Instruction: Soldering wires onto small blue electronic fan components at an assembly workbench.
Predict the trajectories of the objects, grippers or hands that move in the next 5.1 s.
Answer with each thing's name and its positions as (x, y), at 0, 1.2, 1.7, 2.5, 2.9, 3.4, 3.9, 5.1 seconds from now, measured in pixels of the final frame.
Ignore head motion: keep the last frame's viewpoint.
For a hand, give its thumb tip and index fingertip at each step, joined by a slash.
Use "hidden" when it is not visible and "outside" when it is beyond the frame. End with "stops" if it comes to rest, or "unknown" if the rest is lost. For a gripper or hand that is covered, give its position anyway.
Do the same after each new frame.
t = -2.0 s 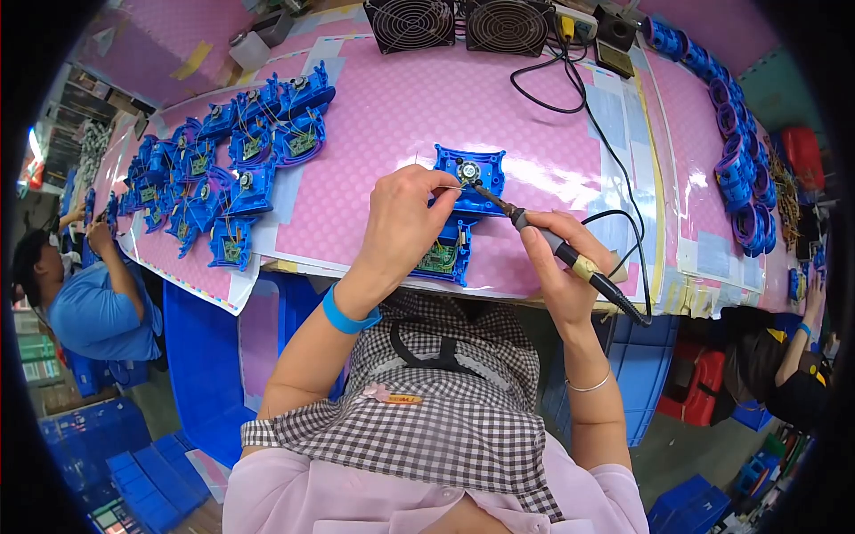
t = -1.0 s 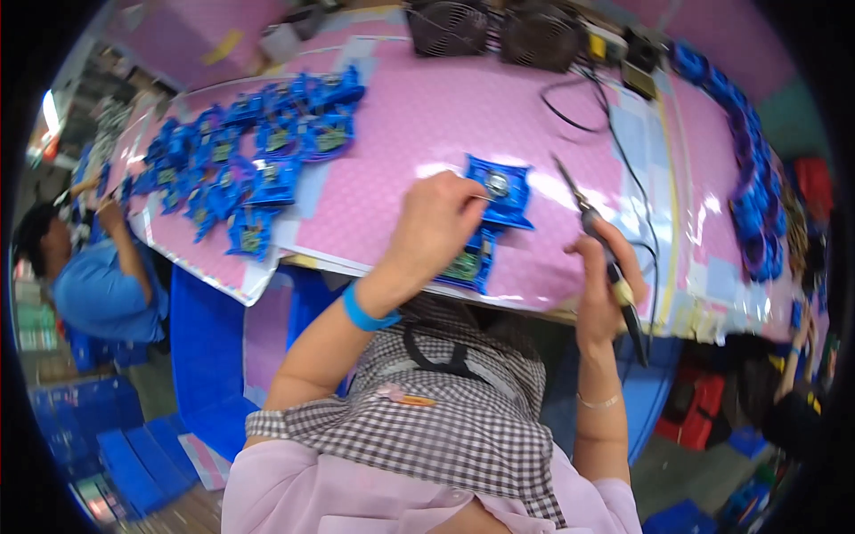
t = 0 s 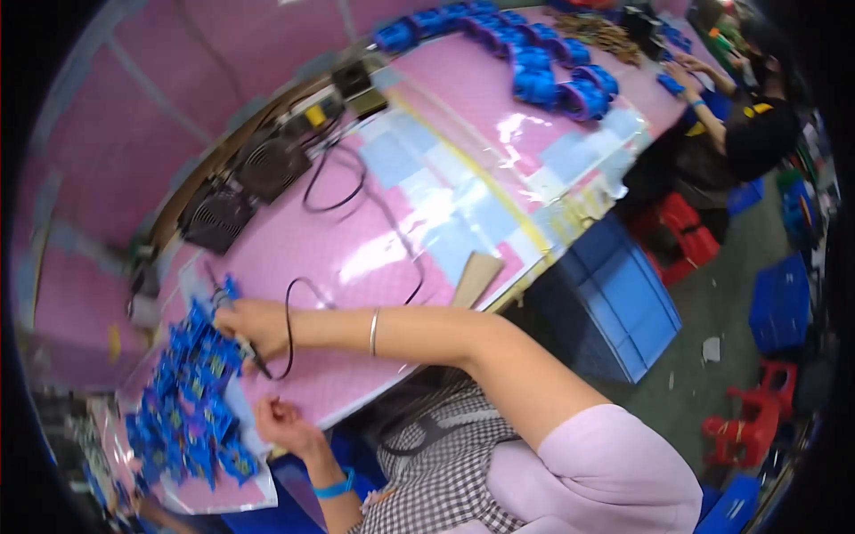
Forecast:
soldering iron: (238, 334) (396, 288) (410, 237) (444, 277) (432, 305) (431, 307) (442, 288) (443, 282)
blue two-part wired housing: (537, 83) (358, 309) (364, 298) (349, 338) stops
left hand: (260, 398)/(274, 403) (349, 338)/(328, 331) (365, 350)/(351, 368) (297, 352)/(300, 342) (318, 333)/(315, 328) (322, 332)/(319, 326) (338, 317)/(334, 310) (327, 320)/(320, 318)
right hand: (246, 365)/(231, 331) (385, 323)/(396, 311) (379, 258)/(400, 247) (429, 278)/(417, 271) (407, 307)/(393, 300) (406, 310)/(394, 302) (416, 290)/(405, 282) (420, 283)/(410, 274)

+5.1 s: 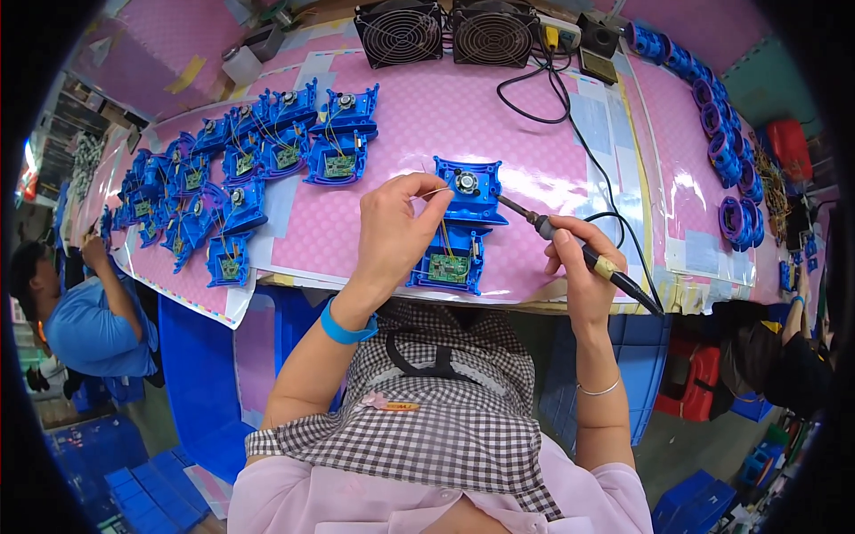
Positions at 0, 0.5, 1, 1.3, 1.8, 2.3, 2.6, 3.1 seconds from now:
left hand: (449, 194)/(442, 188) (467, 207)/(464, 197) stops
right hand: (561, 232)/(554, 219) (552, 233)/(546, 219) (548, 234)/(543, 221) (557, 236)/(551, 223) (557, 236)/(549, 223) (551, 242)/(546, 227) (563, 242)/(566, 221) (569, 251)/(576, 229)

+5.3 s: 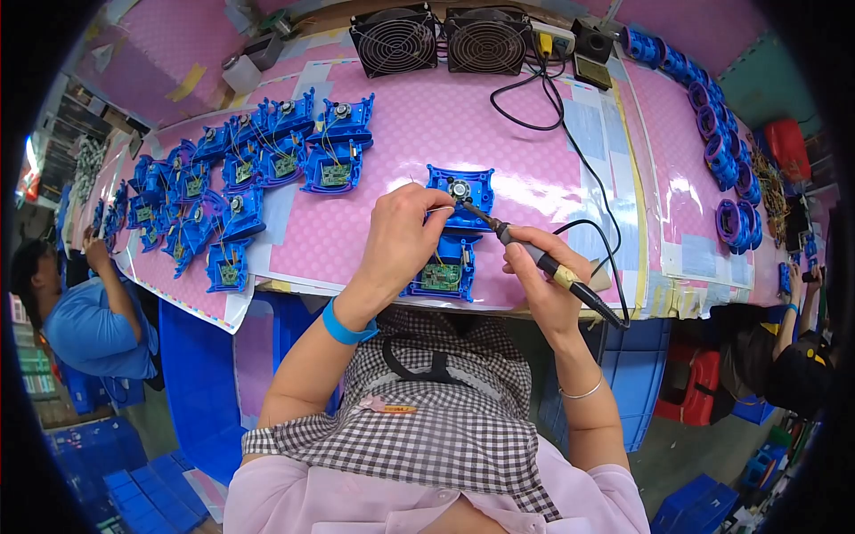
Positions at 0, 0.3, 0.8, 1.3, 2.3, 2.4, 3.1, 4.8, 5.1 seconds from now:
soldering iron: (541, 260) (547, 262) (580, 252) (551, 256) (707, 230) (727, 243) (532, 213) (551, 268) (547, 263)
blue two-part wired housing: (733, 226) (733, 226) (733, 226) (733, 226) (733, 226) (733, 226) (499, 191) (461, 229) (461, 229)
left hand: (446, 209)/(446, 199) (447, 209)/(446, 201) (448, 210)/(447, 200) (381, 186)/(386, 205) (246, 280)/(229, 265) (244, 286)/(230, 265) (378, 218)/(373, 224) (434, 202)/(441, 194) (437, 204)/(444, 198)
right hand: (511, 249)/(512, 228) (515, 249)/(517, 228) (562, 246)/(557, 228) (512, 260)/(522, 243) (668, 185)/(691, 193) (700, 203)/(724, 213) (502, 224)/(532, 208) (536, 254)/(528, 237) (533, 246)/(524, 231)

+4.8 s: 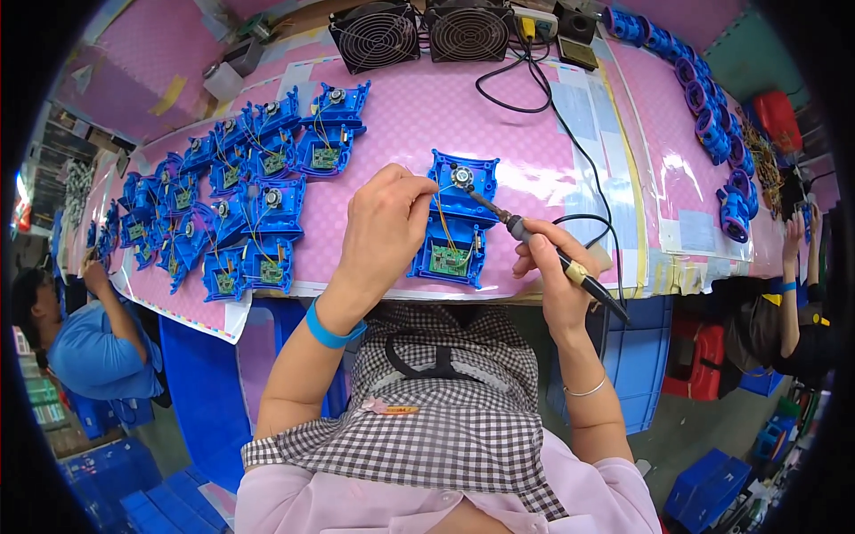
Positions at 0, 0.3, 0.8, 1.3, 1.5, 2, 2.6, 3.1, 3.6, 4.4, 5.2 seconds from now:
soldering iron: (550, 252) (546, 248) (545, 249) (569, 252) (565, 248) (562, 246) (564, 248) (564, 250) (568, 251) (575, 252) (579, 252)
left hand: (426, 194)/(433, 186) (430, 195)/(436, 188) (429, 191)/(437, 183) (446, 196)/(452, 179) (455, 196)/(461, 179) (444, 172)/(448, 166) (396, 190)/(389, 196) (458, 195)/(457, 188) (458, 203)/(458, 196) unknown
right hand: (534, 239)/(524, 222) (531, 231)/(520, 216) (527, 233)/(519, 217) (555, 231)/(545, 217) (548, 230)/(539, 217) stops

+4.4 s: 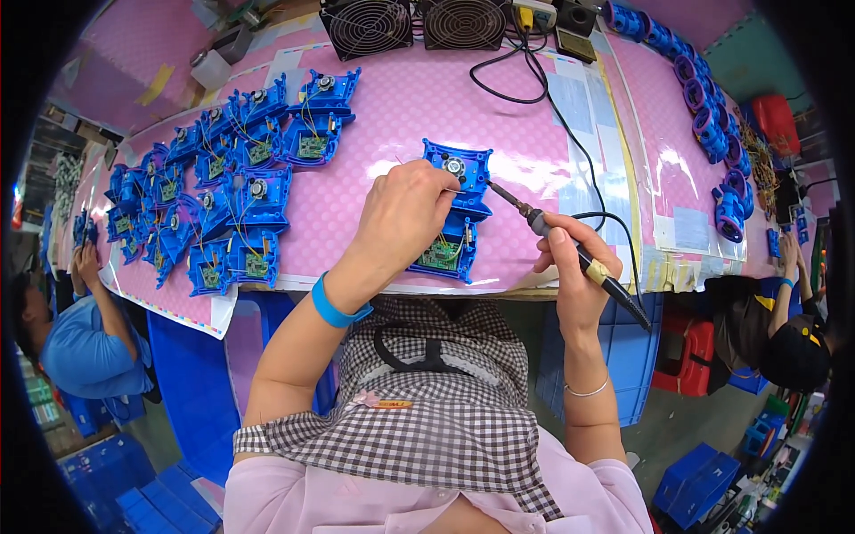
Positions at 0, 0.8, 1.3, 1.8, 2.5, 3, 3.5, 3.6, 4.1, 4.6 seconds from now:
soldering iron: (569, 248) (573, 248) (569, 247) (545, 244) (564, 244) (564, 249) (551, 250) (551, 250) (558, 249) (566, 246)
right hand: (556, 230)/(546, 215) (561, 233)/(552, 216) (553, 231)/(545, 214) (523, 225)/(514, 210) (547, 225)/(540, 207) (541, 233)/(538, 215) (528, 229)/(524, 215) (527, 229)/(524, 215) (535, 229)/(532, 213) (544, 227)/(541, 208)

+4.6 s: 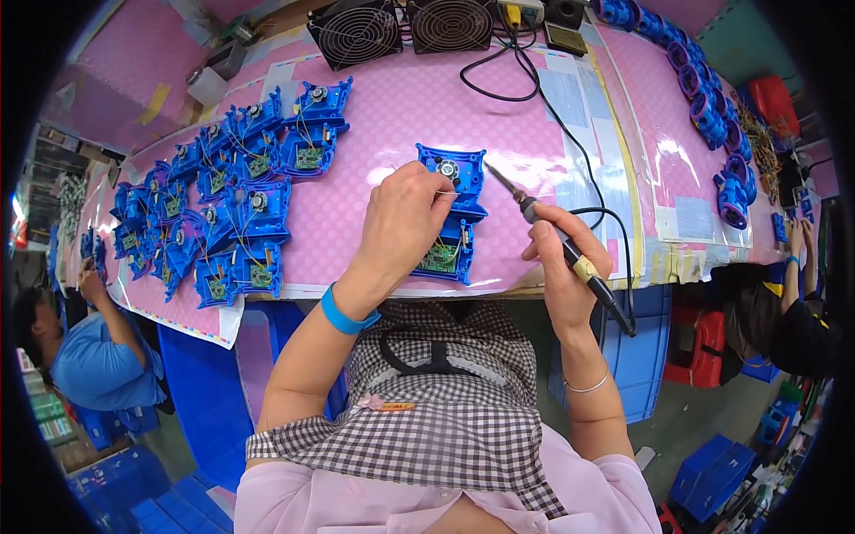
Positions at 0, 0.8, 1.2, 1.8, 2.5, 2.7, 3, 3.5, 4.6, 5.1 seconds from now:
soldering iron: (562, 243) (452, 169) (628, 134) (712, 216) (581, 139) (567, 169) (537, 199) (593, 237) (571, 242) (552, 234)
blue two-part wired housing: (445, 214) (426, 148) (360, 121) stops
blue two-part wired housing: (731, 202) (731, 202) (731, 202) (706, 180) (495, 170) (494, 169) (464, 196) (447, 213) stops
left hand: (447, 195)/(445, 191) (323, 213)/(336, 230) (309, 234)/(321, 235) (293, 223)/(318, 216) (461, 194)/(431, 194) (452, 214)/(423, 219) (414, 253)/(393, 268) (432, 196)/(411, 190) (422, 193)/(427, 184) (425, 193)/(429, 185)
right hand: (540, 225)/(536, 206) (424, 214)/(433, 167) (620, 103)/(632, 106) (708, 204)/(717, 202) (547, 122)/(575, 130) (534, 153)/(558, 158) (525, 196)/(529, 191) (603, 246)/(584, 202) (547, 227)/(545, 211) (524, 218)/(519, 201)

